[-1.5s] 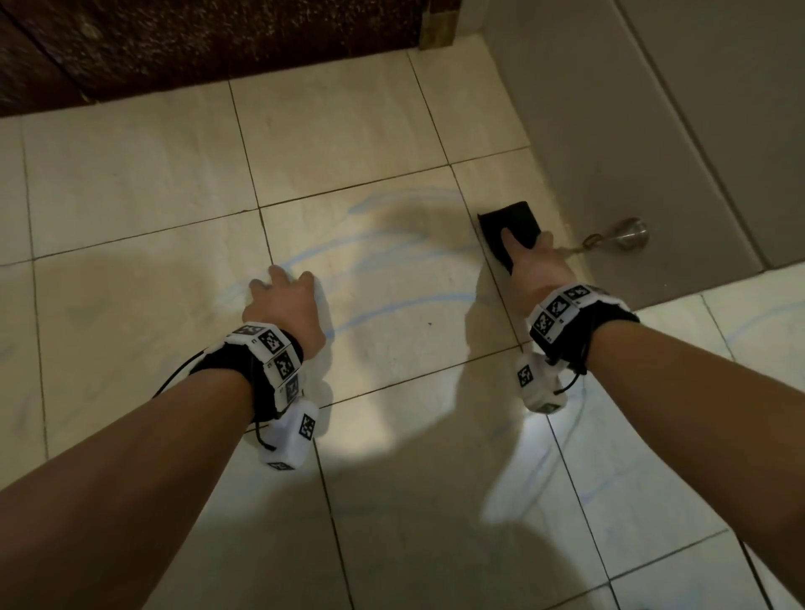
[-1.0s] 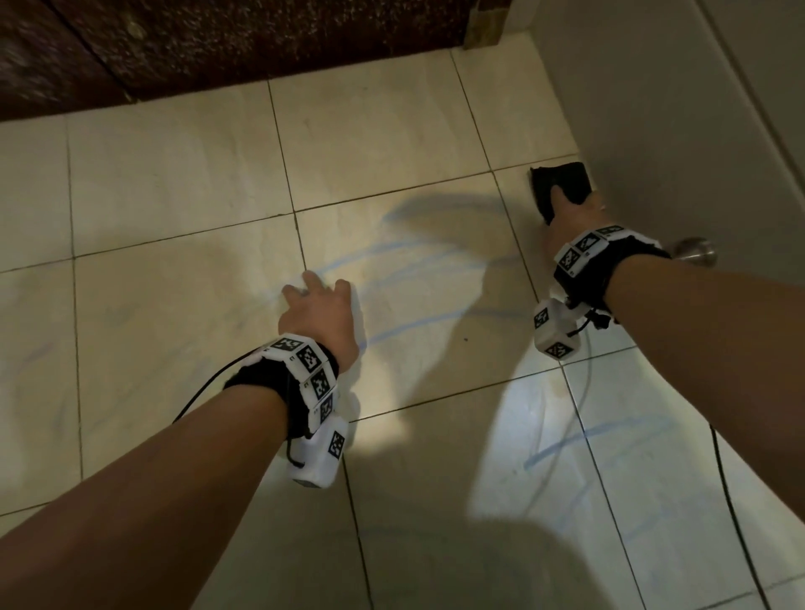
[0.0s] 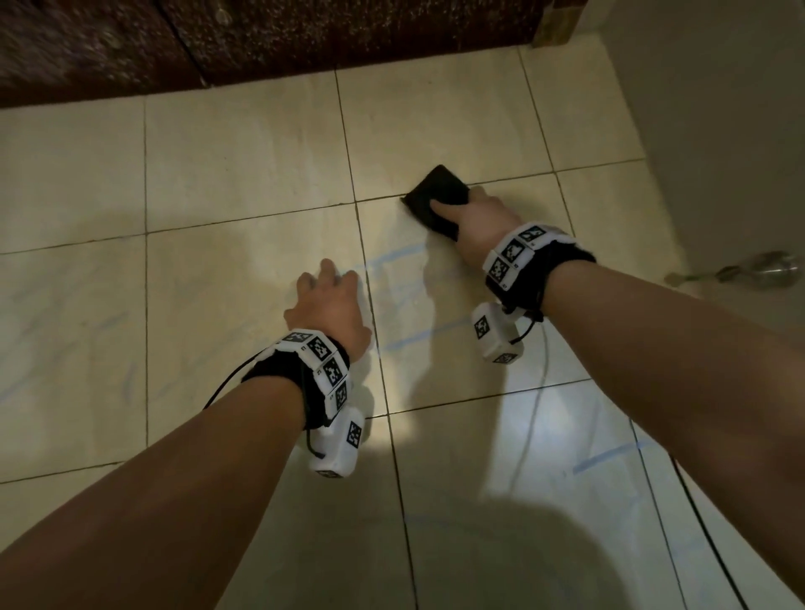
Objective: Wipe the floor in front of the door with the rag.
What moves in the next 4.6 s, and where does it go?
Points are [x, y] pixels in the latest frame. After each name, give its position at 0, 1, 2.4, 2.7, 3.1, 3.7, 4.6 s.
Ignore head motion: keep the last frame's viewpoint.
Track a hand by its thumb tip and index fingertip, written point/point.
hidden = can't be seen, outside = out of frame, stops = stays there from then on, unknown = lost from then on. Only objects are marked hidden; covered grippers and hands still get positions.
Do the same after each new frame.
dark folded rag: [439, 203] [539, 185] [496, 329] [587, 316] [621, 308] [595, 269] [590, 269]
left hand: [368, 333]/[352, 284] [367, 331]/[353, 285] [361, 356]/[351, 314] [372, 366]/[352, 312] [372, 363]/[356, 304] [374, 366]/[357, 312] [375, 363]/[358, 305]
right hand: [461, 232]/[437, 198] [547, 213]/[534, 176] [516, 359]/[486, 320] [584, 336]/[584, 293] [601, 318]/[619, 277] [582, 282]/[594, 242] [595, 284]/[583, 241]

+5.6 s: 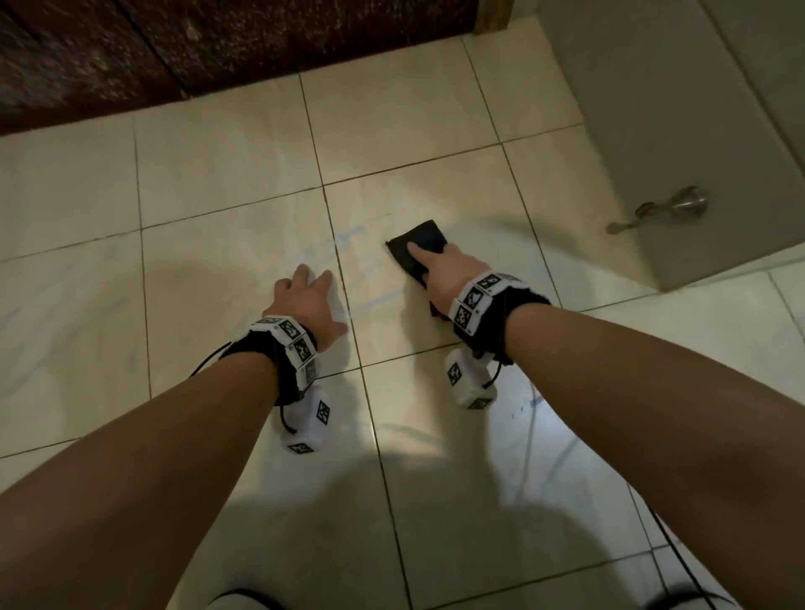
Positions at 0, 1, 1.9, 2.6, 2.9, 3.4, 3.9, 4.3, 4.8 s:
dark folded rag: [420, 254] [436, 266] [352, 258] [361, 267] [377, 303] [365, 283] [361, 206] [477, 193] [568, 225]
right hand: [432, 281]/[409, 242] [431, 294]/[428, 243] [352, 298]/[343, 239] [368, 309]/[354, 252] [385, 346]/[369, 289] [363, 316]/[355, 266] [358, 228]/[355, 192] [461, 211]/[471, 174] [556, 246]/[565, 207]

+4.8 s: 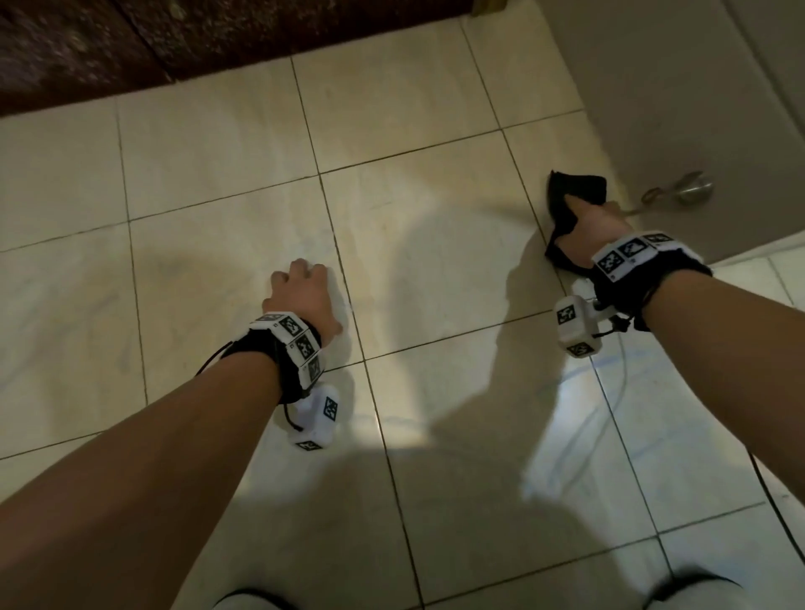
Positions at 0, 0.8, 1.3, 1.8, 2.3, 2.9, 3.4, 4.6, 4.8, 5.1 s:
dark folded rag: [574, 213] [413, 165] [376, 246] [496, 253] [468, 252] [303, 224] [315, 221] [339, 226] [310, 232] [266, 259]
left hand: [340, 327]/[320, 276] [334, 326]/[322, 278] [341, 325]/[323, 277] [338, 326]/[319, 273] [312, 326]/[299, 274] [198, 332]/[191, 300] [162, 327]/[161, 291] [141, 373]/[137, 345] stops
right hand: [561, 235]/[570, 195] [420, 180]/[405, 157] [387, 261]/[363, 239] [506, 264]/[486, 239] [481, 268]/[468, 234] [309, 239]/[298, 200] [319, 229]/[313, 198] [328, 225]/[334, 198] [300, 230]/[303, 201] [268, 269]/[252, 237]

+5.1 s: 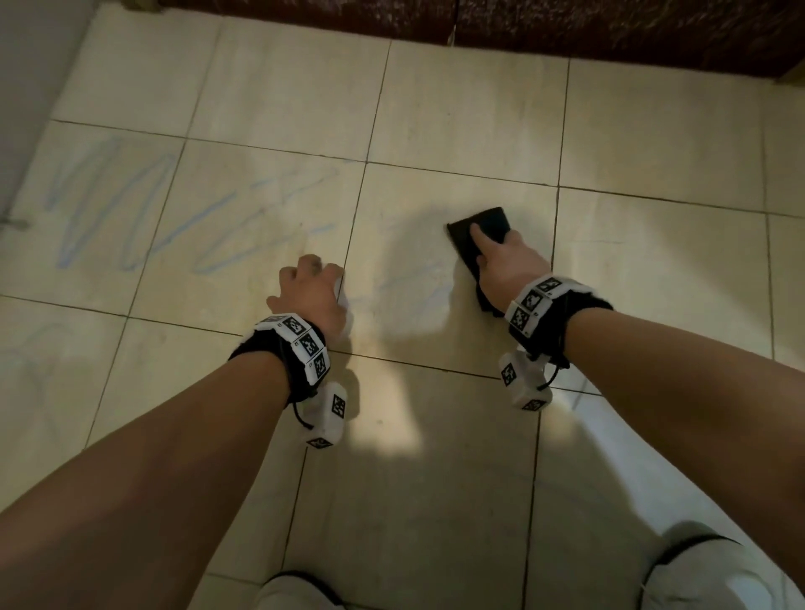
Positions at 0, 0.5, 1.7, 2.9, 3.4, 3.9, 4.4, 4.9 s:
dark folded rag: [482, 249] [455, 307] [481, 305] [513, 221] [415, 173] [365, 219] [352, 322] [457, 249]
left hand: [337, 311]/[340, 278] [338, 309]/[340, 278] [338, 317]/[339, 280] [341, 325]/[339, 272] [341, 322]/[338, 271] [335, 319]/[336, 268] [303, 316]/[312, 282] [326, 332]/[319, 286]
right hand: [482, 261]/[476, 224] [460, 311]/[448, 281] [479, 310]/[476, 270] [514, 230]/[511, 189] [426, 191]/[403, 162] [380, 249]/[354, 212] [374, 345]/[334, 320] [467, 267]/[442, 239]

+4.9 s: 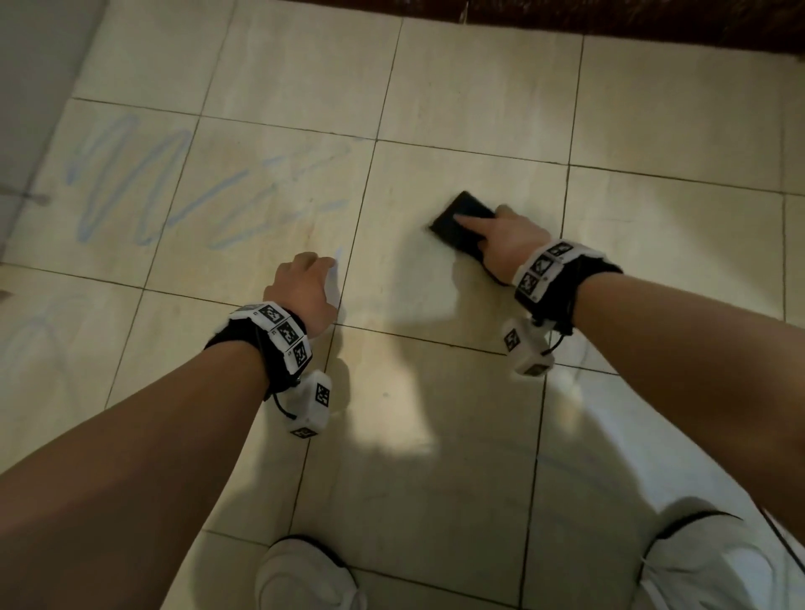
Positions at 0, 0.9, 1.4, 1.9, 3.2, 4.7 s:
dark folded rag: [465, 226] [373, 302] [365, 232] [383, 167] [441, 201] [446, 282]
left hand: [335, 306]/[328, 261] [315, 298]/[328, 264] [322, 291]/[319, 254] [323, 285]/[324, 262] [325, 290]/[327, 262] [321, 283]/[320, 263]
right hand: [475, 244]/[450, 216] [396, 325]/[360, 293] [378, 258]/[355, 224] [395, 195]/[377, 154] [453, 228]/[434, 183] [463, 304]/[434, 267]

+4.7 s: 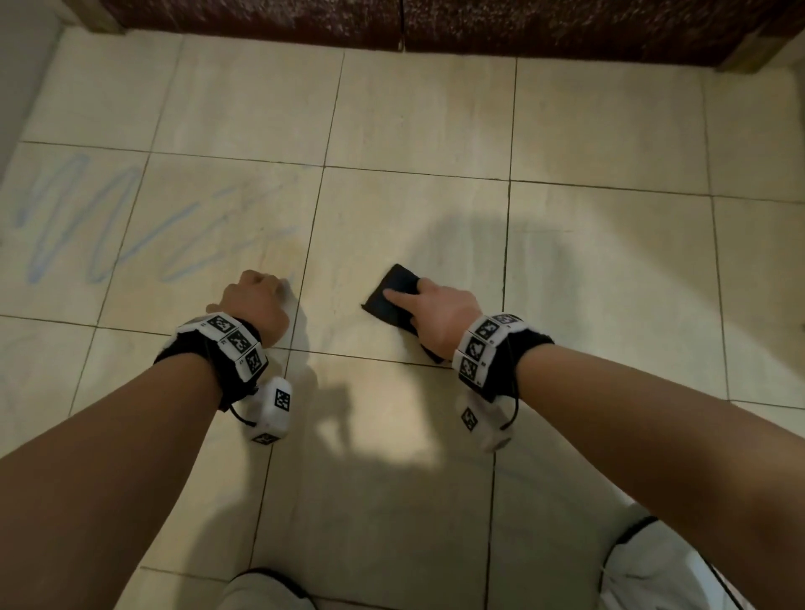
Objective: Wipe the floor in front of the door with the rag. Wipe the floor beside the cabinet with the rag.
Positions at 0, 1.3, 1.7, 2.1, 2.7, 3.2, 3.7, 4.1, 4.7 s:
dark folded rag: [398, 301] [271, 237] [200, 222] [185, 255] [224, 300] [272, 293] [283, 286] [284, 248] [281, 189]
left hand: [274, 310]/[274, 290] [138, 287]/[139, 257] [151, 227]/[177, 216] [182, 257]/[188, 234] [203, 297]/[207, 274] [248, 311]/[261, 282] [280, 321]/[301, 274] [289, 282]/[302, 232] [290, 217]/[298, 173]
right hand: [415, 321]/[385, 287] [274, 234]/[264, 199] [196, 213]/[204, 174] [203, 265]/[198, 217] [248, 270]/[260, 262] [335, 270]/[346, 244] [341, 270]/[365, 237] [338, 259]/[366, 219] [334, 257]/[364, 215]

